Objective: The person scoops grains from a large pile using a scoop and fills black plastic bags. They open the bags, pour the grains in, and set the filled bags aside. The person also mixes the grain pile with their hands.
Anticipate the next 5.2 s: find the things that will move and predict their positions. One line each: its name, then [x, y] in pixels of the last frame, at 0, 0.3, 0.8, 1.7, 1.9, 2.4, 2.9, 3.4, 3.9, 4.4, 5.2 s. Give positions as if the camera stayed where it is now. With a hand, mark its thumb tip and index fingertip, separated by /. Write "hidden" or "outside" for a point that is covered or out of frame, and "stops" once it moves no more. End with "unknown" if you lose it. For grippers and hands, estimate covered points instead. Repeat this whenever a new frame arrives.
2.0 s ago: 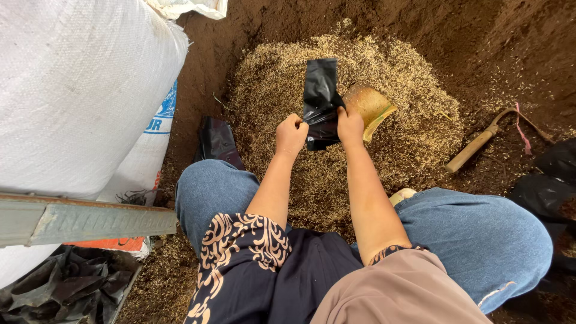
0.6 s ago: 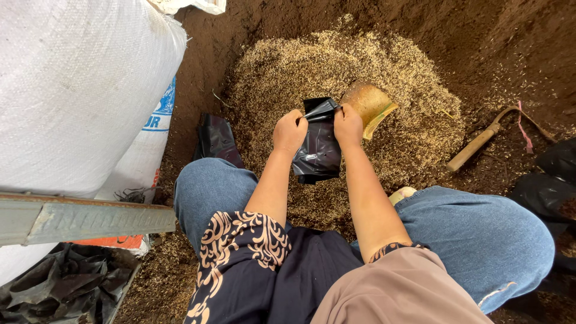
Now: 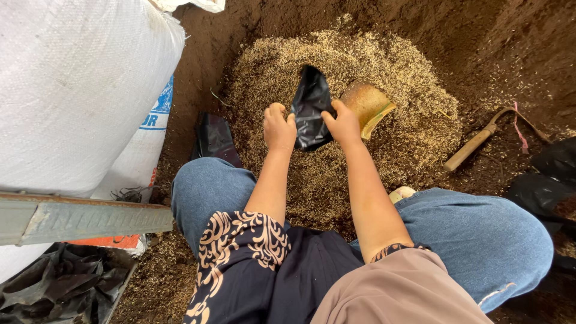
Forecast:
black plastic planting bag: [311, 108] [285, 91] [295, 108] [281, 106] [289, 106] [307, 112] [320, 120] [309, 137] [337, 129] [305, 125] [315, 121]
left hand: [292, 113]/[283, 109] [286, 109]/[286, 114] [287, 119]/[290, 118] [273, 115]/[278, 111] [281, 115]/[286, 112] [294, 109]/[291, 118] [309, 121]/[303, 124] [295, 115]/[292, 119] [315, 123]/[311, 118] [291, 121]/[286, 120] [289, 130]/[286, 124]
right hand: [323, 114]/[331, 105] [295, 132]/[295, 123] [318, 120]/[314, 117] [310, 135]/[303, 122] [304, 122]/[304, 114] [317, 109]/[320, 108] [334, 108]/[339, 107] [320, 112]/[323, 112] [359, 106]/[358, 106] [334, 111]/[344, 112] [342, 112]/[345, 107]

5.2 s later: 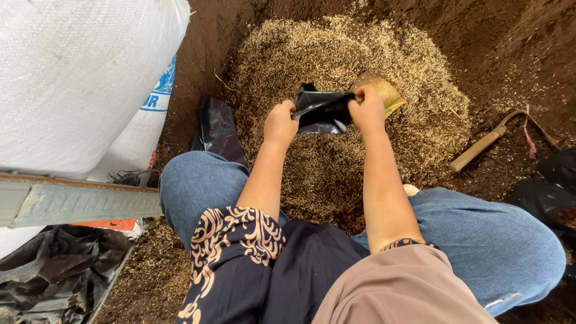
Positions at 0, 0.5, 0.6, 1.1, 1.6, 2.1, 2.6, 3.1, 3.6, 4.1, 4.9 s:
black plastic planting bag: [322, 110] [301, 116] [313, 120] [320, 122] [325, 127] [307, 105] [319, 110] [323, 112] [319, 115] [319, 113] [324, 121]
left hand: [295, 118]/[292, 111] [299, 109]/[300, 105] [295, 104]/[296, 100] [310, 116]/[313, 110] [298, 95]/[300, 91] [307, 111]/[301, 106] [278, 105]/[272, 105] [307, 111]/[295, 92] [289, 105]/[288, 107] stops
right hand: [351, 102]/[354, 97] [311, 126]/[301, 117] [311, 136]/[308, 124] [308, 122]/[304, 122] [324, 111]/[313, 117] [321, 103]/[316, 106] [355, 96]/[342, 93] [347, 104]/[337, 106] [342, 100]/[333, 105] [343, 103]/[336, 106] [321, 109]/[317, 113]

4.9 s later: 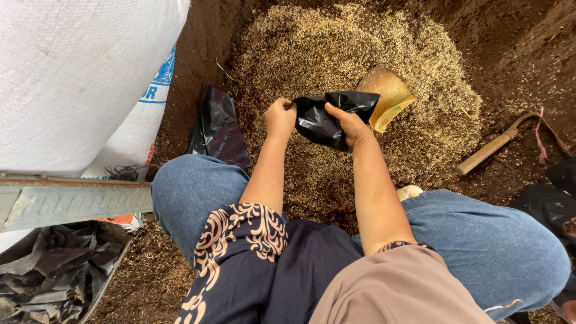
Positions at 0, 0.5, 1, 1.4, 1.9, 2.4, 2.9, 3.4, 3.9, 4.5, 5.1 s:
black plastic planting bag: [331, 118] [341, 115] [341, 114] [328, 109] [328, 108] [340, 108] [334, 99] [343, 107] [358, 113] [321, 95] [329, 120]
left hand: [295, 102]/[293, 103] [311, 113]/[310, 91] [317, 110]/[317, 112] [289, 96]/[289, 99] [292, 95]/[291, 97] [315, 104]/[319, 104] [297, 95]/[298, 97] [306, 96]/[303, 95] [310, 99]/[309, 101] [283, 96]/[279, 99] [288, 104]/[275, 91]
right hand: [329, 106]/[324, 109] [333, 105]/[328, 112] [335, 112]/[329, 115] [330, 121]/[323, 119] [348, 97]/[338, 96] [369, 88]/[355, 91] [335, 111]/[330, 98] [345, 85]/[345, 74] [371, 86]/[351, 78] [344, 92]/[342, 90] [344, 96]/[341, 96]

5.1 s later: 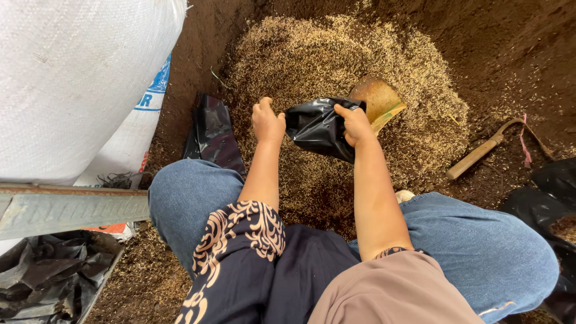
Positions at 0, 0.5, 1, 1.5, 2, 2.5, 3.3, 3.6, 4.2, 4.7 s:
black plastic planting bag: [322, 127] [309, 132] [305, 126] [302, 127] [309, 127] [309, 128] [302, 130] [295, 142] [303, 135] [307, 130]
yellowish cut plastic scoop: [378, 103] [378, 103] [370, 93] [388, 102] [375, 122] [364, 102] [352, 79] [318, 88] [367, 96] [358, 132]
left hand: [282, 112]/[269, 100] [286, 119]/[285, 105] [286, 101]/[285, 103] [286, 103]/[284, 108] [292, 104]/[290, 111] [293, 105]/[292, 110] [290, 107]/[289, 110] [286, 109]/[286, 119] [283, 108]/[283, 110] [287, 103]/[286, 108]
right hand: [335, 104]/[332, 104] [315, 131]/[306, 122] [376, 97]/[382, 87] [403, 126]/[415, 119] [382, 143]/[400, 138] [372, 111]/[369, 117] [372, 90]/[369, 96] [334, 104]/[357, 89] [386, 106]/[417, 90] [379, 147]/[383, 154]

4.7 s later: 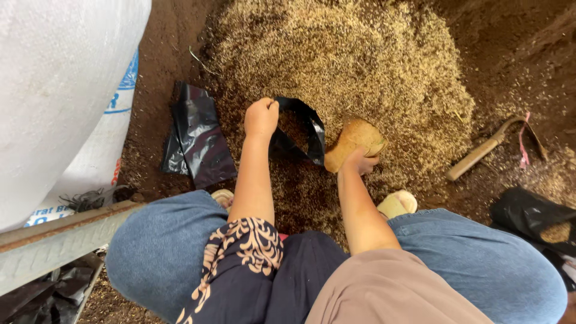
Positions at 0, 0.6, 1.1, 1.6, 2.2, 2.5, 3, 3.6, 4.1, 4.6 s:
black plastic planting bag: [297, 131] [291, 134] [288, 135] [272, 144] [286, 131] [287, 134] stops
yellowish cut plastic scoop: [355, 144] [346, 119] [370, 99] [322, 116] [372, 114] [397, 113] [397, 120] [363, 116] [407, 140] [389, 157]
left hand: [275, 102]/[274, 105] [279, 111]/[266, 100] [275, 144]/[269, 153] [268, 137]/[268, 146] [266, 139]/[262, 145] [268, 134]/[261, 134] [274, 129]/[267, 129] [273, 129]/[266, 129] [275, 130]/[269, 128] [277, 130]/[271, 128]
right hand: [372, 147]/[376, 152] [352, 116]/[350, 111] [370, 103]/[372, 102] [329, 115]/[347, 98] [368, 122]/[378, 119] [393, 126]/[430, 119] [408, 121]/[426, 125] [367, 113]/[382, 100] [418, 141]/[442, 126] [399, 156]/[413, 155]

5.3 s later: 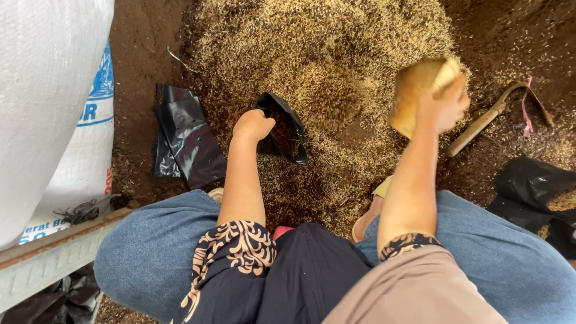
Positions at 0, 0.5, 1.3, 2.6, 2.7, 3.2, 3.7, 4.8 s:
black plastic planting bag: [282, 129] [284, 131] [284, 123] [273, 121] [272, 122] [273, 131] [299, 113] [317, 124]
yellowish cut plastic scoop: [421, 95] [413, 124] [357, 109] [339, 79] [354, 77] [375, 81] stops
left hand: [269, 123]/[262, 120] [272, 123]/[267, 122] [269, 123]/[263, 125] [252, 118]/[246, 120] [251, 120]/[246, 121] [254, 136]/[251, 139] [264, 114]/[264, 121] [280, 141]/[286, 118]
right hand: [427, 102]/[460, 78] [428, 125]/[446, 122] [361, 107]/[364, 107] [337, 86]/[374, 60] [348, 85]/[397, 66] [297, 107]/[299, 109] [335, 95]/[335, 94] [315, 99]/[323, 109]

